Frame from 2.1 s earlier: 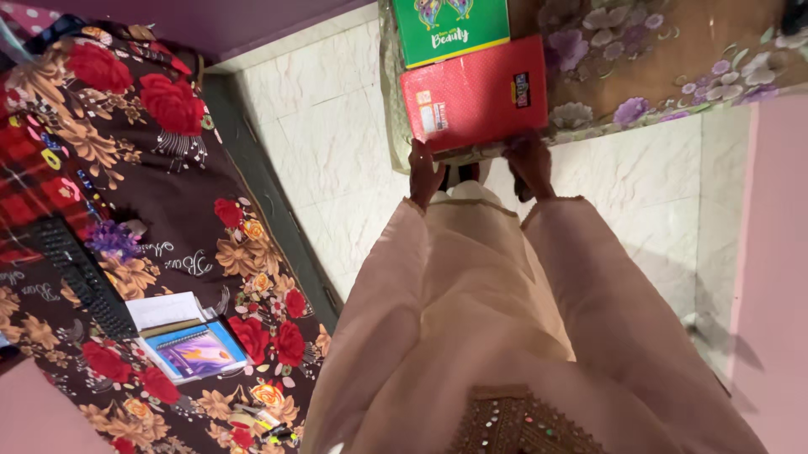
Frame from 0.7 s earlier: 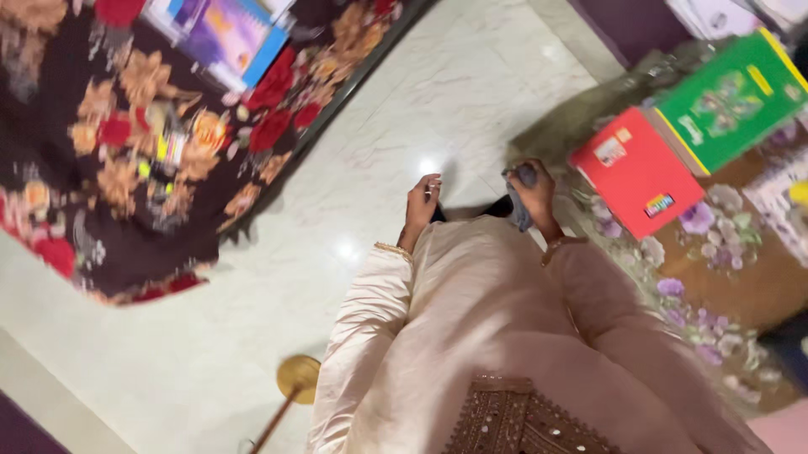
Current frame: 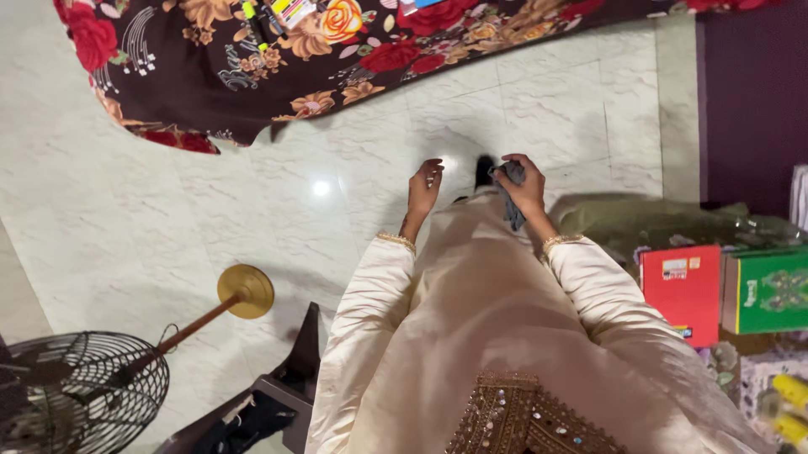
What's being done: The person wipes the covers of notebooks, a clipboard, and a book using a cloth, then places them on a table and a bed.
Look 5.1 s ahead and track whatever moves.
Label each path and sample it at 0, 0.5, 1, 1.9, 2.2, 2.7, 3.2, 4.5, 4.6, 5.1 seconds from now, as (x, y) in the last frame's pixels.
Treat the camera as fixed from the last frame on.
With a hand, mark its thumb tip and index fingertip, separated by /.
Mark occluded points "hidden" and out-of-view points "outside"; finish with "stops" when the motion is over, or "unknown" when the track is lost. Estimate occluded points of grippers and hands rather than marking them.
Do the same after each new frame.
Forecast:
grey cloth: (511, 193) (510, 102) (508, 63) (518, 70) (544, 57) (602, 61) outside outside outside outside
blue notebook: (429, 4) (429, 4) (429, 4) outside outside outside outside outside outside outside
left hand: (438, 170)/(440, 159) (444, 106)/(444, 95) (456, 60)/(450, 44) (467, 53)/(466, 10) (459, 46)/(457, 12) (502, 4)/(497, 3) outside (514, 3)/outside (504, 6)/outside (503, 7)/outside
right hand: (496, 171)/(505, 157) (499, 81)/(500, 62) (491, 31)/(502, 25) (499, 49)/(508, 49) (528, 38)/(536, 33) (591, 32)/(600, 30) (504, 2)/outside outside outside outside

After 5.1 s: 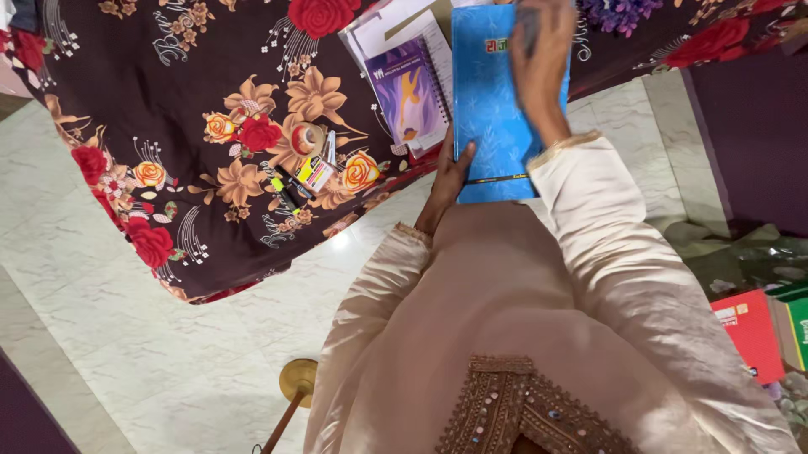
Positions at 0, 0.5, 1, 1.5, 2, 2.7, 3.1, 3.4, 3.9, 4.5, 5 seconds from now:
grey cloth: (530, 25) (550, 143) (511, 238) (486, 225) (483, 304) (429, 397) (458, 400) (475, 375) (489, 356) (504, 352) (503, 349)
blue notebook: (502, 103) (494, 99) (479, 145) (494, 250) (462, 289) (506, 393) (541, 398) (558, 380) (591, 376) (597, 353) (599, 356)
left hand: (475, 142)/(461, 115) (456, 136)/(443, 113) (487, 152)/(485, 136) (495, 247)/(505, 228) (482, 291)/(493, 268) (475, 340)/(498, 300) (476, 295)/(474, 285) (478, 308)/(481, 297) (520, 314)/(536, 300) (543, 306)/(543, 289) (555, 320)/(560, 290)
right hand: (518, 33)/outside (527, 138)/(567, 115) (496, 237)/(518, 213) (451, 242)/(454, 230) (465, 304)/(493, 301) (460, 368)/(461, 358) (494, 385)/(487, 378) (505, 366)/(495, 359) (518, 345)/(512, 344) (526, 336)/(526, 341) (526, 334)/(522, 338)

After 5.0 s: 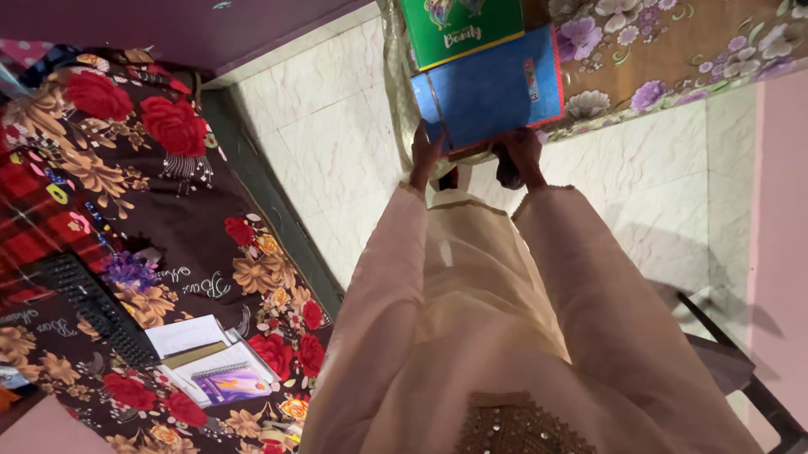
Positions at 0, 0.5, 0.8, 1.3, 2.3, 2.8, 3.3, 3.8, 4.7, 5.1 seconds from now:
grey cloth: (508, 166) (491, 176) (451, 210) (375, 266) (253, 242) (246, 242) (238, 224) (127, 307) (152, 319) (111, 274)
blue notebook: (486, 91) (202, 262) stops
purple spiral notebook: (230, 383) (230, 383) (230, 383) (230, 383) (230, 383) (188, 267) (214, 257) (177, 239) (192, 234) (213, 244)
left hand: (456, 109)/(418, 89) (415, 150)/(429, 140) (403, 194)/(402, 181) (337, 260)/(334, 249) (221, 259)/(209, 254) (194, 233)/(183, 227) (207, 226)/(195, 220) (163, 270)/(167, 257) (186, 285)/(184, 263) (199, 266)/(193, 246)
right hand: (497, 130)/(508, 132) (495, 144)/(488, 150) (444, 180)/(438, 185) (345, 245)/(347, 245) (220, 236)/(226, 234) (219, 232)/(227, 233) (218, 207)/(230, 220) (134, 308)/(104, 301) (187, 325)/(148, 334) (131, 278)/(88, 271)

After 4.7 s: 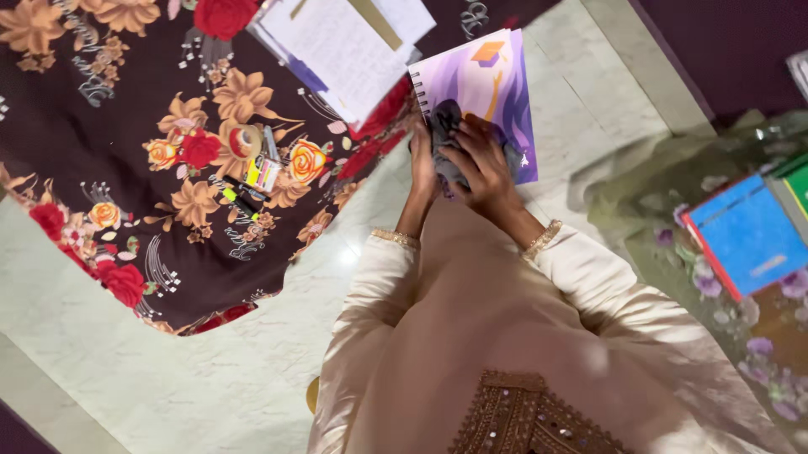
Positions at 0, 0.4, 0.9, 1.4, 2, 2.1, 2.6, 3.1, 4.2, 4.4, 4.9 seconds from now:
grey cloth: (457, 139) (564, 109) (596, 217) (492, 223) (567, 280) (558, 286) (566, 335) (547, 318) (548, 293) (555, 295) (561, 291)
purple spiral notebook: (476, 111) (531, 154) (570, 168) (569, 227) (603, 308) (666, 326) (698, 316) (676, 301) (717, 294) (735, 300) (736, 299)
left hand: (421, 127)/(419, 106) (482, 145)/(481, 124) (483, 144)/(496, 134) (511, 195)/(546, 212) (523, 254)/(542, 258) (528, 253)/(543, 249) (550, 243)/(558, 220) (543, 243)/(544, 237) (534, 229)/(540, 221) (538, 223)/(541, 219) (548, 241)/(550, 224)
right hand: (451, 172)/(446, 145) (549, 123)/(575, 91) (597, 217)/(617, 205) (463, 253)/(471, 239) (564, 284)/(594, 269) (554, 289)/(577, 273) (591, 302)/(577, 291) (571, 296)/(566, 288) (575, 272)/(565, 273) (578, 277)/(567, 283) (592, 267)/(584, 272)

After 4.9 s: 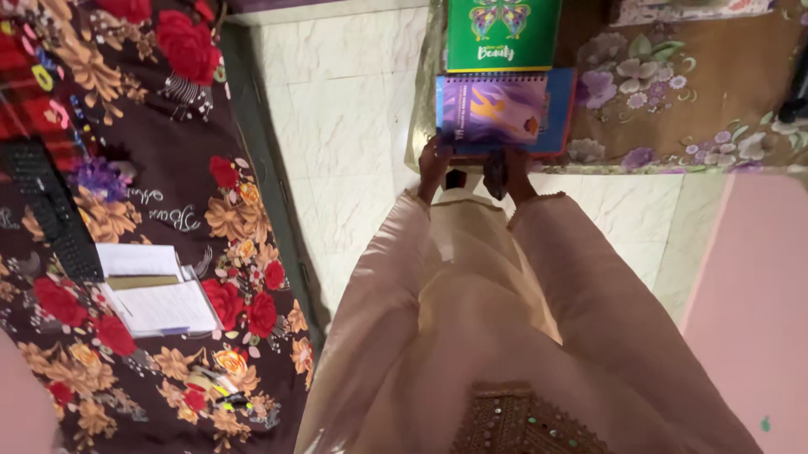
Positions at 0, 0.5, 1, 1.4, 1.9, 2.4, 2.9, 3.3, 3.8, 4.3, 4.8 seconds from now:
grey cloth: (496, 173) (494, 139) (440, 141) (399, 137) (335, 133) (267, 108) (250, 70) (259, 73) (275, 81) (235, 94) hidden
purple spiral notebook: (492, 111) outside stops
clipboard with handwritten papers: (151, 294) (151, 294) (151, 294) (151, 294) (151, 294) (151, 294) (99, 210) (97, 206) (113, 200) (24, 236) outside
left hand: (453, 139)/(441, 123) (417, 139)/(423, 131) (389, 176)/(389, 162) (355, 193)/(352, 182) (305, 192)/(303, 182) (253, 169)/(247, 174) (258, 140)/(248, 181) (254, 127)/(240, 157) (253, 136)/(255, 144) (247, 160)/(233, 155) (232, 174)/(192, 169)
right hand: (498, 124)/(497, 135) (491, 107)/(486, 104) (420, 114)/(411, 115) (370, 120)/(365, 121) (301, 128)/(303, 129) (243, 125)/(234, 97) (245, 95)/(207, 33) (254, 85)/(210, 56) (263, 98)/(252, 74) (226, 112)/(202, 90) (221, 124)/(195, 104)

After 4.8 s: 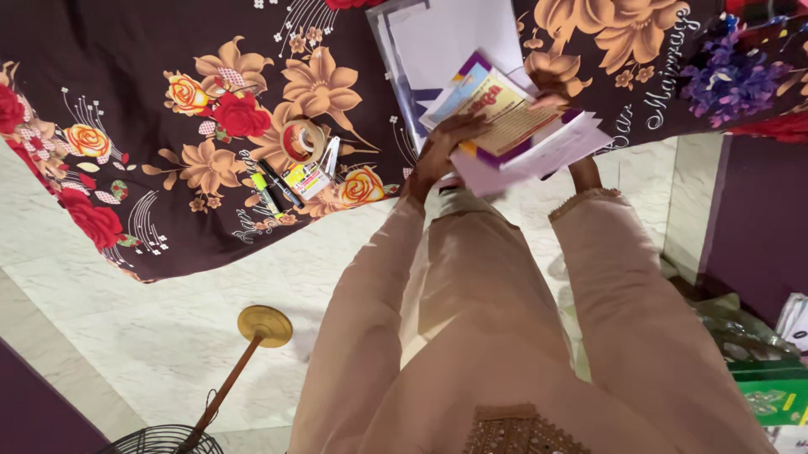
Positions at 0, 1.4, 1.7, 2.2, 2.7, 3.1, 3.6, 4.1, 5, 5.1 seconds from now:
grey cloth: hidden (588, 213) (580, 228) (555, 249) (574, 271) (542, 300) (524, 365) (521, 375) (547, 339) (558, 344)
clipboard with handwritten papers: (543, 154) (610, 324) outside (619, 338) (720, 387) (698, 420) (632, 396) (659, 441) outside outside
yellow and purple book: (492, 111) hidden hidden (519, 125) (508, 232) (555, 246) (552, 321) (540, 314) (517, 298) (519, 302)
left hand: (479, 158)/(488, 120) (498, 181)/(501, 166) (490, 157)/(498, 136) (494, 171)/(494, 146) (557, 230)/(559, 206) (568, 288)/(581, 266) (551, 333)/(573, 305) (522, 271)/(533, 235) (498, 272)/(504, 260) (501, 277)/(505, 262)
right hand: (522, 123)/(544, 91) (571, 173)/(574, 154) (565, 189)/(551, 165) (549, 216)/(543, 188) (581, 236)/(587, 207) (552, 266)/(563, 255) (552, 338)/(553, 303) (533, 345)/(551, 320) (504, 340)/(525, 328) (522, 336)/(549, 328)

